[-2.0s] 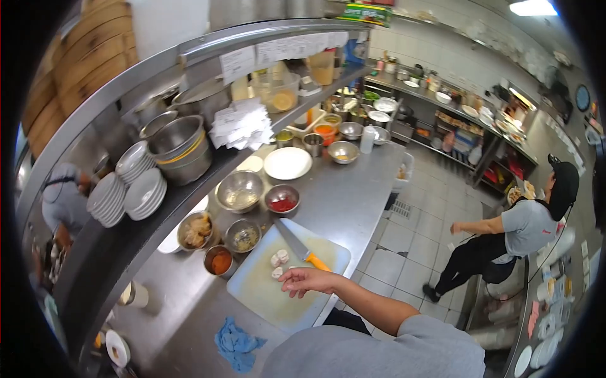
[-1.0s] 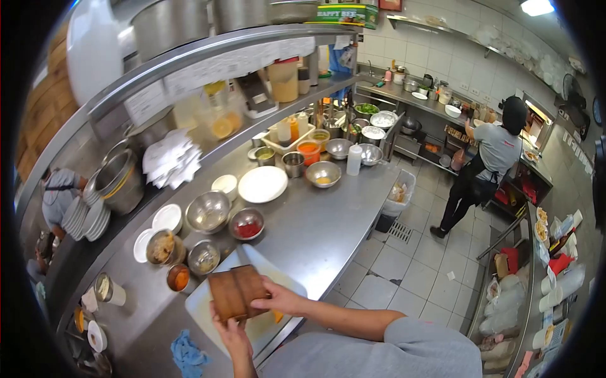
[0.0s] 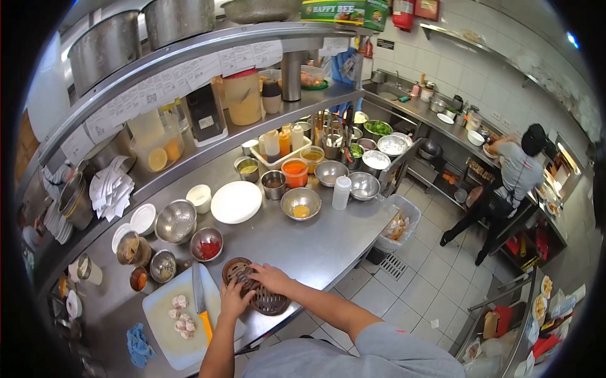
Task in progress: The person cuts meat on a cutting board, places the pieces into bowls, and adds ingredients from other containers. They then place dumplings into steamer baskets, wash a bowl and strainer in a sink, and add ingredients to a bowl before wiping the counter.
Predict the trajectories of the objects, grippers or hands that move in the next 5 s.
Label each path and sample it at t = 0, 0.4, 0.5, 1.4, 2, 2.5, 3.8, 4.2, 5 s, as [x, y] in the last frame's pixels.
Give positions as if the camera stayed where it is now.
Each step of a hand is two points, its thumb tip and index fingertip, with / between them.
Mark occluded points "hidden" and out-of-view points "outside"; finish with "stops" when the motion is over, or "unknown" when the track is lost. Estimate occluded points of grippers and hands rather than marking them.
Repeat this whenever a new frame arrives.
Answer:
perforated metal steamer liner: hidden hidden hidden hidden hidden hidden [254, 287] [250, 302] [250, 302]
left hand: [255, 294]/[244, 284] [168, 320]/[166, 317] [156, 329]/[155, 326] [178, 334]/[170, 323] [69, 194]/[71, 186] [66, 196]/[72, 180] [216, 279]/[214, 276] [184, 304]/[179, 297] [178, 306]/[176, 298]
right hand: [263, 283]/[249, 275] [238, 295]/[235, 285] [233, 291]/[230, 282] [186, 333]/[182, 324] [184, 332]/[184, 324] [219, 326]/[221, 321] [257, 285]/[257, 271] [255, 293]/[252, 280] [183, 308]/[175, 297]

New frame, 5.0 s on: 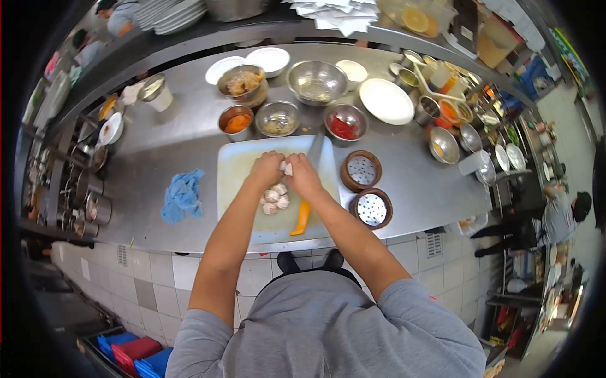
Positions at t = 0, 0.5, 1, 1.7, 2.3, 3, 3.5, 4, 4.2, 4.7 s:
pink dumpling: [283, 166] [325, 159] [341, 160] [358, 161] [357, 157] stops
pink dumpling: [290, 169] [376, 168] [367, 163] stops
pink dumpling: [266, 177] [266, 177] [266, 177] [266, 177] [266, 177] [267, 182] [250, 180] [250, 186] [244, 173] [352, 161]
pink dumpling: [280, 189] [280, 189] [280, 189] [280, 189] [280, 189] [280, 189] [279, 191] [300, 180] [354, 174] [367, 165]
left hand: [281, 173]/[282, 162] [326, 163]/[330, 148] [362, 168]/[364, 156] [357, 166]/[361, 149] [358, 160]/[361, 152] [258, 185]/[275, 174] [256, 188]/[249, 172] [249, 193]/[255, 180] [254, 184]/[253, 170] [361, 167]/[355, 157]
right hand: [289, 178]/[289, 162] [375, 171]/[375, 160] [371, 172]/[374, 158] [375, 166]/[371, 155] [375, 166]/[376, 159] [301, 188]/[285, 177] [287, 197]/[274, 188] [298, 195]/[298, 178] [353, 181]/[352, 169] [371, 169]/[373, 160]

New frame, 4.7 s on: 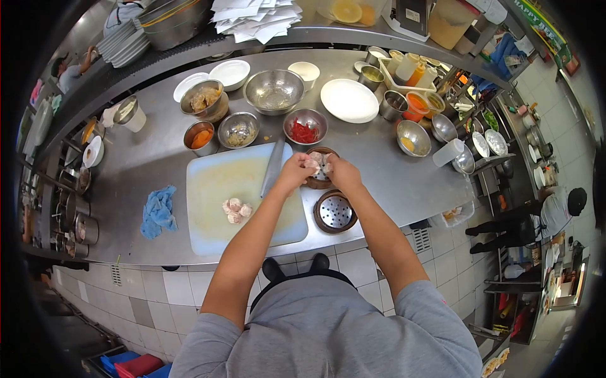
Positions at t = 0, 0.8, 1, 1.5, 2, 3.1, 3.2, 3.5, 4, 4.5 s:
pink dumpling: [227, 206] [227, 206] [227, 206] [237, 204] [213, 190] [329, 204] stops
pink dumpling: [235, 204] [235, 204] [235, 204] [245, 210] [250, 200] [341, 203] [341, 203] [340, 208] [345, 212] [342, 206]
left hand: [316, 170]/[312, 160] [318, 171]/[316, 159] [317, 174]/[315, 159] [235, 214]/[238, 197] [211, 194]/[214, 184] [329, 215]/[333, 198] [327, 214]/[331, 198] [328, 217]/[331, 195] [260, 218]/[254, 199] [219, 214]/[212, 200]
right hand: [330, 170]/[332, 161] [328, 170]/[327, 168] [325, 170]/[325, 169] [252, 220]/[246, 210] [243, 207]/[242, 189] [345, 212]/[344, 196] [345, 211]/[343, 197] [342, 218]/[339, 199] [345, 220]/[347, 203] [343, 213]/[342, 197]

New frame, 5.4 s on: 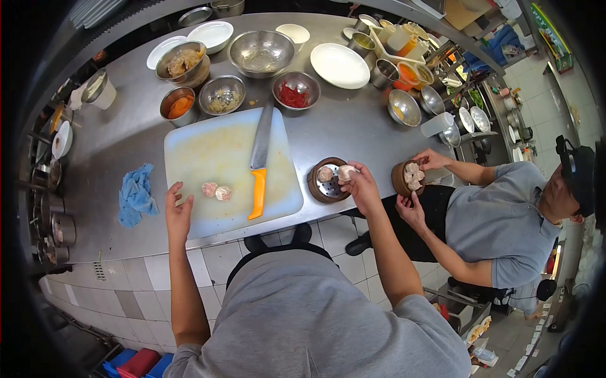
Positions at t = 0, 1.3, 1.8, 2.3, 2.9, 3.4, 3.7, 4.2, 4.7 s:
pink dumpling: [209, 189] [209, 193] [298, 194] [331, 184] hidden hidden hidden hidden hidden
pink dumpling: [223, 193] [218, 196] [338, 182] [344, 184] hidden hidden hidden hidden hidden
crumpled blue cloth: [137, 195] [137, 195] [137, 195] [137, 195] [134, 191] [152, 185] [202, 133] [217, 223] [396, 194]
left hand: [191, 198]/[182, 185] [210, 200]/[211, 184] [302, 203]/[302, 186] [341, 202]/[334, 183] [142, 198]/[140, 185] [154, 195]/[148, 181] [198, 146]/[195, 129] [221, 244]/[220, 235] [394, 212]/[392, 179]
right hand: [350, 173]/[348, 163] [222, 201]/[218, 188] [340, 189]/[343, 176] [348, 191]/[350, 184] [253, 200]/[259, 172] [326, 229]/[341, 212] [338, 241]/[347, 228] [358, 238]/[364, 221] [428, 194]/[413, 184]

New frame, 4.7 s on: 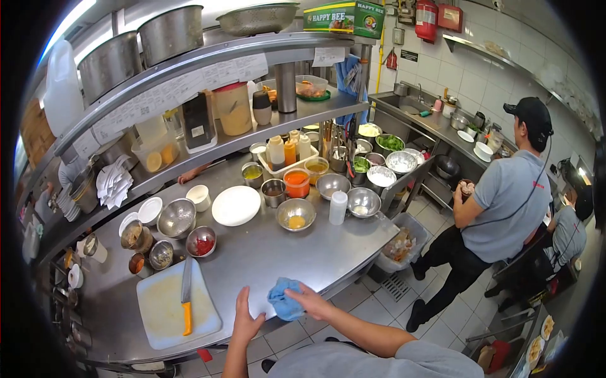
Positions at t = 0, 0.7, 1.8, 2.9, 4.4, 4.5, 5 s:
crumpled blue cloth: [286, 299] [286, 279] stops
stainless steel mixing bowl: [363, 202] [363, 202] [363, 202] [370, 228] [367, 190] [368, 185] [377, 164]
white paper order ticket: [253, 67] [253, 67] [304, 60] stops
round white slices: hidden hidden hidden hidden [356, 152] [357, 151] [379, 136]
left hand: [267, 315]/[248, 289] [286, 283]/[277, 266] [305, 56]/[306, 60] [367, 226]/[359, 228] [368, 195]/[357, 191] [369, 188]/[358, 185] [377, 164]/[368, 164]
right hand: [286, 291]/[282, 286] [297, 265]/[294, 260] [401, 212]/[398, 210] [384, 226]/[384, 220] [358, 146]/[356, 148] [358, 144]/[355, 145] [385, 135]/[377, 136]

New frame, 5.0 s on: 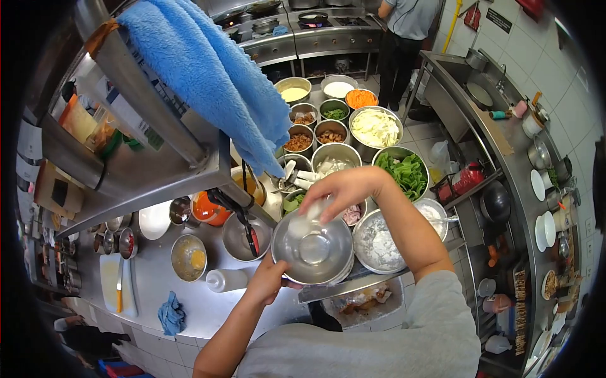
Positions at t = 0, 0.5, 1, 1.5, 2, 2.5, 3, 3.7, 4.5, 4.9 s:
crumpled blue cloth: [171, 315] [171, 315] [171, 315] [171, 315] [171, 315] [171, 315] [168, 321] [176, 320] [146, 311] [132, 324]
stainless steel mixing bowl: [312, 247] [291, 267] [286, 263] [295, 247] [288, 295] [206, 352] outside [169, 367] [137, 350] [131, 356]
round white slices: [308, 220] [298, 262] [293, 257] [297, 248] [280, 308] [202, 358] outside [169, 369] [137, 351] [131, 357]
brown fried pieces: [330, 137] [327, 138] [323, 138] [332, 133] [282, 298] [200, 350] outside [170, 368] [137, 350] [132, 357]
left hand: [288, 267]/[287, 245] [270, 284]/[264, 264] [267, 279]/[263, 261] [271, 271]/[268, 250] [257, 322]/[260, 296] [197, 369]/[193, 356] outside outside/[170, 373] [135, 360]/[136, 355] [131, 367]/[130, 361]
right hand: [325, 223]/[307, 215] [323, 146]/[323, 142] [326, 141]/[326, 141] [323, 122]/[319, 120] [272, 292]/[261, 285] [196, 361]/[186, 355] [168, 339]/[151, 328] [165, 322]/[169, 316] [155, 323]/[150, 313] [129, 341]/[127, 336]

